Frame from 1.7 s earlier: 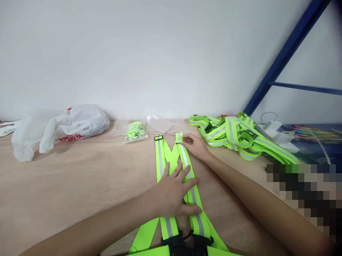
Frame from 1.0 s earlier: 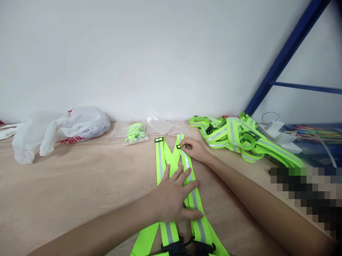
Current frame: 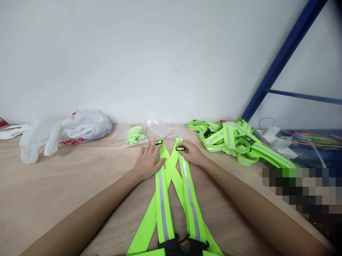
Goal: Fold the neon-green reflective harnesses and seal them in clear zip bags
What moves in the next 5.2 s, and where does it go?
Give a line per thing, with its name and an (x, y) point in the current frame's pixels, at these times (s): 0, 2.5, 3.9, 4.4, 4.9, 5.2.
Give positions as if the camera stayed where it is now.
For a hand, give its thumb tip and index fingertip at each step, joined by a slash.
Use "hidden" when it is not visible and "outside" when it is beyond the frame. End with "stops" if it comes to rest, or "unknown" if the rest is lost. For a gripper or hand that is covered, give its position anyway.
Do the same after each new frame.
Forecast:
neon-green reflective harness: (176, 199) outside (177, 248) outside (190, 255) (189, 250)
left hand: (167, 157)/(163, 145) outside outside outside outside outside

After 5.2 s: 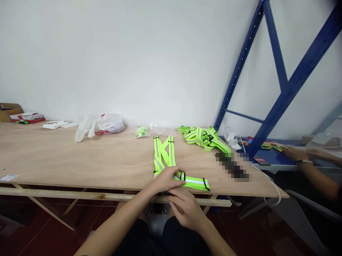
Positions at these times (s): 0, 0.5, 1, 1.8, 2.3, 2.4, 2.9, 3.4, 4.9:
neon-green reflective harness: (168, 164) (169, 165) (167, 164) (162, 160) (163, 160) (163, 160) (165, 162) (167, 168) (165, 167)
left hand: (184, 182)/(185, 173) (188, 195)/(189, 177) (181, 196)/(187, 179) (178, 198)/(175, 186) (152, 175)/(155, 177) (152, 176)/(155, 175) (155, 178)/(156, 179) (153, 190)/(157, 191) (160, 191)/(162, 188)
right hand: (174, 200)/(164, 196) (204, 188)/(201, 177) (202, 183)/(199, 172) (149, 179)/(147, 166) (151, 175)/(146, 167) (152, 172)/(148, 165) (167, 186)/(162, 178) (175, 191)/(169, 185) (172, 192)/(166, 184)

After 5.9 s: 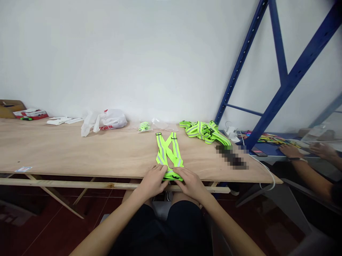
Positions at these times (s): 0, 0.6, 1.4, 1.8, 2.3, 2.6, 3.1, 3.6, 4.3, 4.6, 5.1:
neon-green reflective harness: (169, 158) (169, 152) (169, 155) (169, 157) (169, 157) (169, 153) (169, 149) stops
left hand: (167, 178)/(167, 175) (169, 156)/(164, 159) (172, 175)/(169, 174) (168, 173)/(168, 174) (178, 163)/(185, 162) (178, 157)/(183, 155) (177, 155)/(183, 153) (178, 156)/(183, 154) (174, 152)/(177, 152) (167, 167)/(170, 167) (167, 169)/(166, 172)
right hand: (177, 178)/(171, 171) (175, 157)/(174, 159) (183, 173)/(175, 167) (178, 177)/(170, 169) (178, 177)/(170, 171) (171, 175)/(171, 167) (164, 166)/(167, 161) (166, 170)/(166, 163) (171, 166)/(166, 162) (171, 167)/(165, 161) (177, 170)/(173, 161)

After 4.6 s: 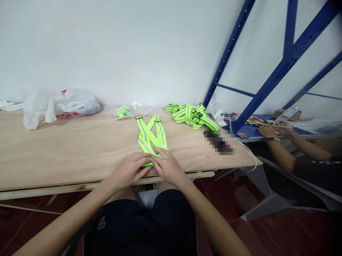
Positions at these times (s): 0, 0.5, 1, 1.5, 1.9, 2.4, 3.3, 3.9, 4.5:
neon-green reflective harness: (152, 142) (151, 142) (150, 147) (151, 155) (149, 148) (151, 146) (151, 145) (151, 146) (153, 154)
left hand: (148, 164)/(152, 162) (148, 166)/(148, 169) (146, 170)/(151, 165) (144, 180)/(150, 178) (148, 167)/(149, 166) (150, 153)/(147, 155) (147, 155)/(147, 156) (136, 161)/(148, 156) (145, 174)/(151, 168)
right hand: (153, 161)/(147, 154) (161, 165)/(156, 154) (162, 169)/(156, 163) (163, 179)/(156, 171) (162, 166)/(156, 161) (160, 152)/(158, 148) (160, 152)/(157, 148) (158, 166)/(156, 155) (164, 175)/(158, 167)

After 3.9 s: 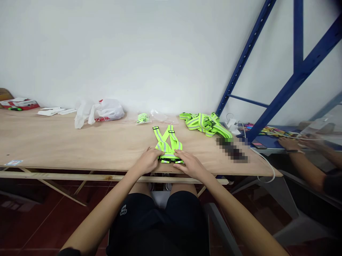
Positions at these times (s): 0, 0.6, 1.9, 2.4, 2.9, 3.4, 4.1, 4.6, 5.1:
neon-green reflective harness: (168, 146) (171, 153) (170, 147) (171, 159) (170, 155) (168, 152) (169, 151) (168, 151) (169, 154)
left hand: (156, 158)/(165, 155) (163, 170)/(168, 165) (166, 151)/(166, 154) (166, 175)/(166, 166) (167, 168)/(164, 163) (168, 151)/(162, 155) (165, 151)/(161, 152) (162, 165)/(163, 151) (168, 169)/(166, 153)
right hand: (174, 164)/(172, 155) (179, 172)/(174, 165) (176, 150)/(177, 153) (174, 178)/(175, 164) (175, 167)/(175, 160) (172, 153)/(173, 153) (172, 152)/(171, 150) (171, 152)/(170, 150) (173, 155)/(171, 154)

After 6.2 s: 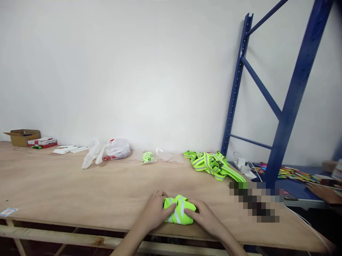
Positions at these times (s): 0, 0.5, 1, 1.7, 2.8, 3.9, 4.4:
neon-green reflective harness: (178, 210) (176, 206) (178, 206) (175, 207) (174, 207) (179, 178) (179, 176)
left hand: (175, 203)/(171, 205) (172, 195)/(163, 192) (172, 197)/(167, 192) (172, 197)/(166, 195) (178, 197)/(175, 197) (181, 174)/(179, 163) (179, 172)/(177, 159)
right hand: (184, 209)/(181, 208) (181, 201)/(184, 197) (178, 199)/(178, 194) (179, 199)/(174, 197) (173, 214)/(170, 196) (177, 186)/(175, 171) (178, 185)/(175, 173)

